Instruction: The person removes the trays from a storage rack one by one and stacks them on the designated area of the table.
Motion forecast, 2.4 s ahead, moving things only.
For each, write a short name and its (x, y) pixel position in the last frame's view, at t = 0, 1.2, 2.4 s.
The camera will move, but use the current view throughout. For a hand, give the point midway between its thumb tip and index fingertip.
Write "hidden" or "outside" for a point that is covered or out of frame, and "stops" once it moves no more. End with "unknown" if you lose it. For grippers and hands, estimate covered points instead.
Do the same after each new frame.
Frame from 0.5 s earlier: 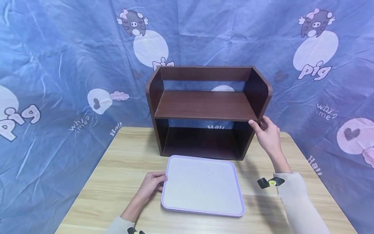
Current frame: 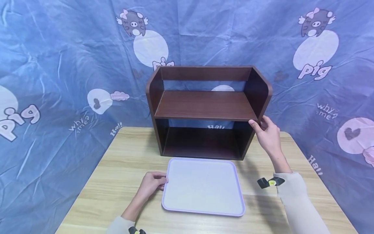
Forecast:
left hand: (170, 181) (163, 173) (149, 150)
right hand: (258, 119) (262, 128) (271, 153)

